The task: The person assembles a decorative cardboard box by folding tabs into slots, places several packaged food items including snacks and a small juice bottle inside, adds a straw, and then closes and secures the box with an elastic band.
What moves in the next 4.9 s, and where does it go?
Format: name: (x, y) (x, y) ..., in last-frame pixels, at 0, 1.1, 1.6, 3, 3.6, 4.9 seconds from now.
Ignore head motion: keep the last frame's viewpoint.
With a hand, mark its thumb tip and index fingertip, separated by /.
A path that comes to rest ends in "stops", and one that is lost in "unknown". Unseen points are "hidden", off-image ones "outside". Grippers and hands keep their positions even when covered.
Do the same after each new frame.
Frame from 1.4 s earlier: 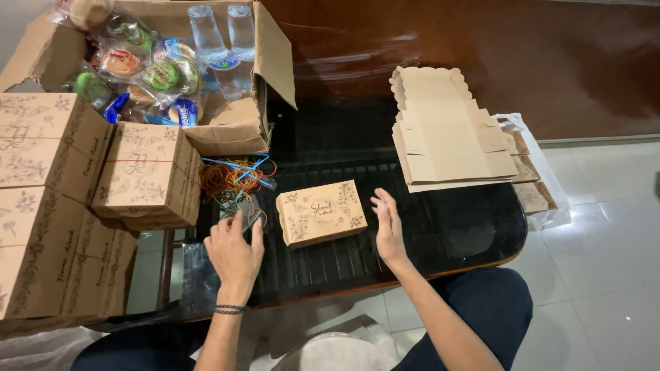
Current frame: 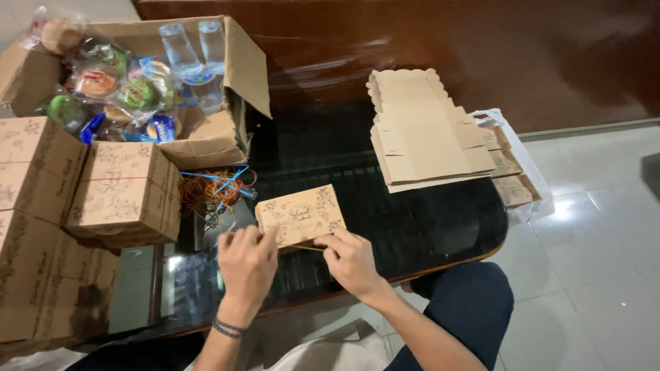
printed kraft cardboard snack box: (300, 217) (300, 217) (302, 219) (292, 229) (284, 234) (279, 246)
yellow rubber band: (306, 247) (333, 205) (329, 221) (314, 226) (305, 232) (299, 236)
left hand: (272, 231)/(278, 225) (315, 185)/(314, 183) (315, 191)/(313, 190) (295, 195)/(301, 198) (295, 211)/(310, 204) (283, 226)/(301, 213)
right hand: (330, 242)/(317, 242) (333, 246)/(347, 202) (319, 251)/(341, 212) (320, 255)/(329, 216) (314, 249)/(324, 235) (308, 259)/(324, 208)

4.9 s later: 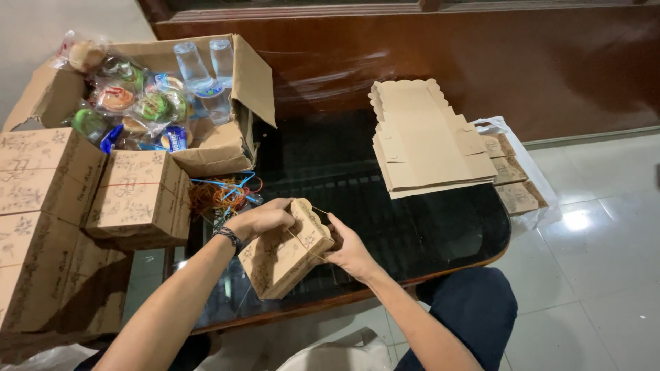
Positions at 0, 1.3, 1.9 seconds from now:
left hand: (289, 231)/(306, 219) (283, 225)/(295, 206) (275, 216)/(275, 214)
right hand: (312, 263)/(329, 215) (304, 258)/(306, 236) (332, 223)/(336, 217)

